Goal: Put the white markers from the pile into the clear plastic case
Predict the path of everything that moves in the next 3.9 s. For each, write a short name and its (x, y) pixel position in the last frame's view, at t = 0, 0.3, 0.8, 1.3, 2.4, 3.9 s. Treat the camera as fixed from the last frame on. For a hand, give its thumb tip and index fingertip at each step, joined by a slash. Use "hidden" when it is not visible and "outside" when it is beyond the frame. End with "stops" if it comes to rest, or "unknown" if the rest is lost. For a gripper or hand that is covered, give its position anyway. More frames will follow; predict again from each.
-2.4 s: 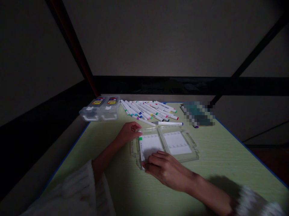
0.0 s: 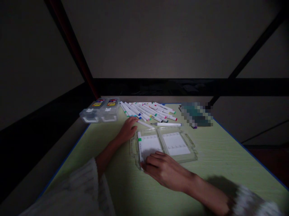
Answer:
left hand: (136, 127)/(140, 121) (135, 127)/(140, 121) (134, 127)/(140, 122) (134, 127)/(140, 123) (135, 127)/(139, 126) (136, 127)/(138, 127)

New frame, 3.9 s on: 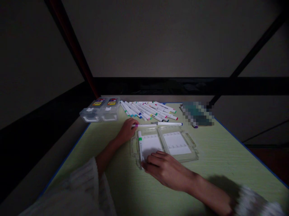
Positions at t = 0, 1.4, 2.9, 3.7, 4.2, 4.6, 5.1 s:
left hand: (136, 127)/(139, 126) (138, 123)/(138, 123) (137, 122)/(137, 123) stops
right hand: (147, 170)/(144, 168) (148, 169)/(144, 167) (150, 165)/(147, 157) (155, 153)/(150, 147) (157, 151)/(151, 142) (157, 151)/(151, 141) (157, 151)/(152, 140)

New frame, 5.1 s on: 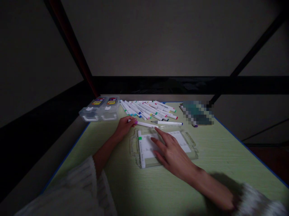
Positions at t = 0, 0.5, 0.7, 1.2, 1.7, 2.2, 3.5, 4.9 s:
white marker with purple band: (144, 124) (143, 125) (144, 126) (144, 127) (144, 128) (145, 128) (145, 131) (145, 134)
right hand: (156, 150)/(151, 139) (157, 150)/(152, 139) (157, 150)/(153, 139) (157, 150)/(154, 137) (157, 150)/(152, 137) (157, 150)/(152, 137) (156, 151)/(149, 145) (155, 152)/(149, 148)

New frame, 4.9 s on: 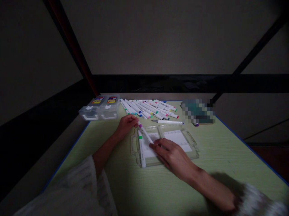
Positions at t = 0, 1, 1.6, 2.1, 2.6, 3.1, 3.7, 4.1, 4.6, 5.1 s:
white marker with purple band: (145, 133) (146, 134) (146, 134) (146, 135) (146, 137) (146, 140) (146, 143) (145, 144) stops
left hand: (140, 120)/(137, 122) (140, 122)/(140, 121) (141, 123)/(140, 122) (141, 120)/(142, 121) (142, 121)/(143, 123) (142, 122)/(143, 124) (142, 125)/(143, 126) (143, 127)/(142, 128) (144, 129)/(143, 129) (144, 130)/(143, 130)
right hand: (156, 152)/(149, 148) (155, 152)/(150, 149) (154, 152)/(150, 150) (154, 154)/(150, 151) (152, 156)/(148, 151) (150, 161)/(147, 150) (149, 163)/(146, 150) (148, 166)/(146, 151) stops

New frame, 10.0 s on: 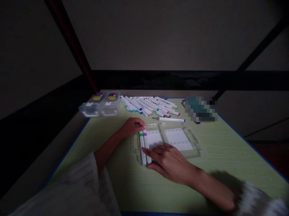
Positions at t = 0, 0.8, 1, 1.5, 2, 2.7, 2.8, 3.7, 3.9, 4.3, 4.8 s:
right hand: (148, 167)/(143, 150) (147, 167)/(142, 152) (148, 167)/(143, 152) (148, 167)/(143, 152) (153, 157)/(149, 149) (170, 130)/(167, 126) (172, 127)/(170, 122) (174, 124)/(172, 118) (174, 124)/(171, 118) (174, 124)/(171, 120) (174, 123)/(172, 121)

